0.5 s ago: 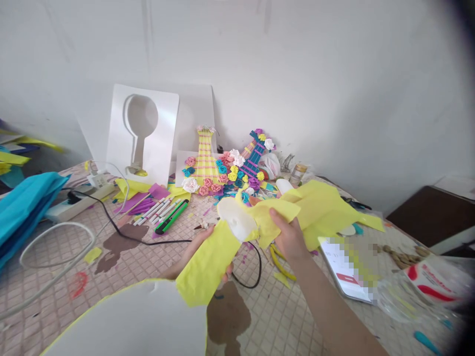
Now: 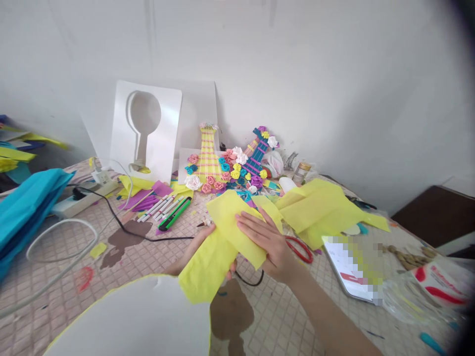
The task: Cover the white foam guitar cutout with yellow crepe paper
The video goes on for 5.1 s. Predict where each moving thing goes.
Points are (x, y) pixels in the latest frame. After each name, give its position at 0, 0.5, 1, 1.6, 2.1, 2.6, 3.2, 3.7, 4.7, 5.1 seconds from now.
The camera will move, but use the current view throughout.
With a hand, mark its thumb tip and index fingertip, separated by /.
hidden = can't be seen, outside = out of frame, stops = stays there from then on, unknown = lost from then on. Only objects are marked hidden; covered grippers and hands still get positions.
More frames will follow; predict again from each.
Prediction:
white foam guitar cutout, partly covered in yellow: hidden (177, 299) (178, 304) (181, 293) (192, 303) (194, 308) (197, 307) (216, 319) (218, 334) (218, 334)
small yellow crepe paper sheet: (237, 223) (238, 226) (237, 225) (225, 212) (241, 227) (244, 232) (243, 232) (243, 234) (246, 254) (245, 253)
thin wooden stick: hidden hidden hidden (260, 234) (282, 212) (263, 218) (262, 217) (255, 218) (263, 212) (262, 207)
right hand: (255, 246)/(235, 225) (252, 258)/(234, 233) (254, 288)/(238, 252) (268, 248)/(268, 253) (295, 229)/(290, 225) (276, 234)/(267, 224) (281, 239)/(266, 223) (277, 242)/(262, 224) (249, 232)/(264, 234) (263, 219)/(262, 230)

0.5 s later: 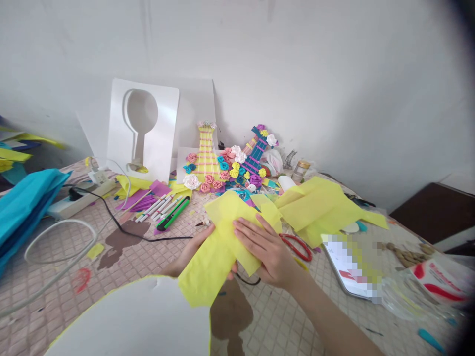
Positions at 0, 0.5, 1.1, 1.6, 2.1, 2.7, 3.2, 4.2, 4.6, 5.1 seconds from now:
white foam guitar cutout, partly covered in yellow: (174, 300) (176, 305) (179, 294) (190, 304) (192, 308) (195, 308) (215, 319) (217, 334) (217, 334) (216, 338)
small yellow crepe paper sheet: (236, 225) (236, 224) (223, 211) (240, 226) (243, 232) (242, 231) (242, 233) (244, 253) stops
thin wooden stick: hidden hidden (259, 233) (281, 210) (262, 217) (261, 216) (254, 217) (261, 211) (261, 206) (237, 210)
left hand: (214, 222)/(238, 256) (219, 231)/(240, 246) (210, 225)/(221, 228) (230, 241)/(236, 236) (233, 249)/(240, 244) (233, 248)/(240, 241) (237, 247)/(245, 238) (225, 230)/(226, 235) stops
right hand: (251, 257)/(232, 233) (253, 288)/(237, 252) (267, 247)/(267, 252) (294, 227)/(288, 224) (275, 233)/(266, 223) (280, 238)/(265, 222) (276, 241)/(260, 223) (248, 231)/(263, 233) (262, 218)/(261, 229) (236, 228)/(246, 235)

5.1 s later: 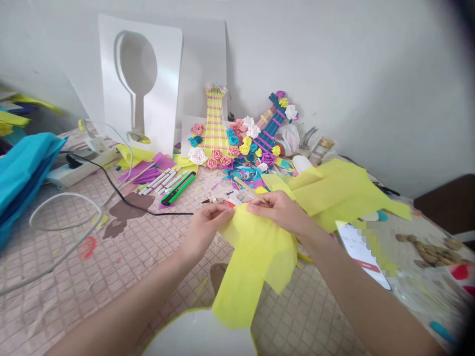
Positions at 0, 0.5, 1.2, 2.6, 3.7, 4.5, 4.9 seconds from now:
white foam guitar cutout, partly covered in yellow: (223, 319) (221, 323) (221, 322) (221, 322) (225, 324) (227, 327) (229, 328)
thin wooden stick: (249, 189) (242, 188) (257, 206) (254, 237) (263, 252) (271, 253) (282, 255)
left hand: (235, 211)/(234, 216) (238, 212)/(235, 214) (232, 207)/(233, 209) (237, 214)/(239, 220) (249, 232)/(245, 230) (249, 235)/(247, 233) (250, 234)/(249, 233)
right hand: (247, 208)/(257, 216) (242, 208)/(251, 216) (279, 224)/(268, 217) (279, 247)/(260, 239) (289, 276)/(273, 259) (296, 276)/(283, 265) (304, 278)/(293, 268)

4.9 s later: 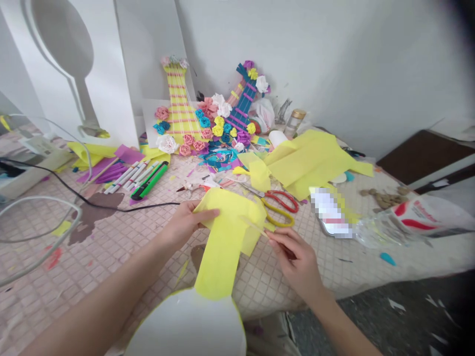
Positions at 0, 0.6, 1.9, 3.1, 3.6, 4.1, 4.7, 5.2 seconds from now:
white foam guitar cutout, partly covered in yellow: (206, 299) (208, 304) (200, 301) (197, 314) (196, 313) (197, 296) (197, 297) (199, 300)
small yellow crepe paper sheet: (231, 215) (236, 217) (233, 220) (236, 224) (237, 221) (227, 208) stops
thin wooden stick: (256, 226) (274, 203) (273, 195) (296, 195) (291, 189) (277, 192) (262, 195) (269, 199)
left hand: (222, 213)/(222, 212) (222, 216)/(221, 217) (222, 217)/(218, 221) (210, 214)/(212, 212) (212, 213)/(211, 215) (209, 208)/(206, 213) (213, 208)/(213, 210) (215, 208)/(216, 209)
right hand: (276, 242)/(266, 235) (277, 217)/(269, 217) (261, 210)/(262, 215) (300, 201)/(275, 206) (271, 208)/(268, 211) (260, 213)/(261, 201) (249, 218)/(253, 198) (255, 223)/(258, 200)

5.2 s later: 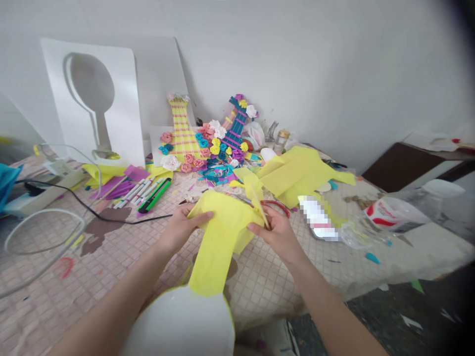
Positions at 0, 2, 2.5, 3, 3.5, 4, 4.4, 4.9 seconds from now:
white foam guitar cutout, partly covered in yellow: (202, 295) (130, 292) (143, 289) (144, 287) (147, 288) stops
white hot glue gun: (200, 194) (252, 177) (262, 180) (249, 202) (239, 206) (235, 207) stops
small yellow crepe paper sheet: (226, 216) (198, 218) (196, 210) stops
left hand: (214, 214)/(215, 216) (190, 201)/(185, 196) (200, 222)/(202, 223) (195, 213)/(196, 218) stops
right hand: (248, 225)/(251, 207) (252, 184)/(256, 184) (257, 189)/(253, 189) (245, 215)/(245, 215) (236, 217)/(237, 216) (234, 219)/(238, 219) (234, 219)/(238, 220) (235, 220)/(244, 223)

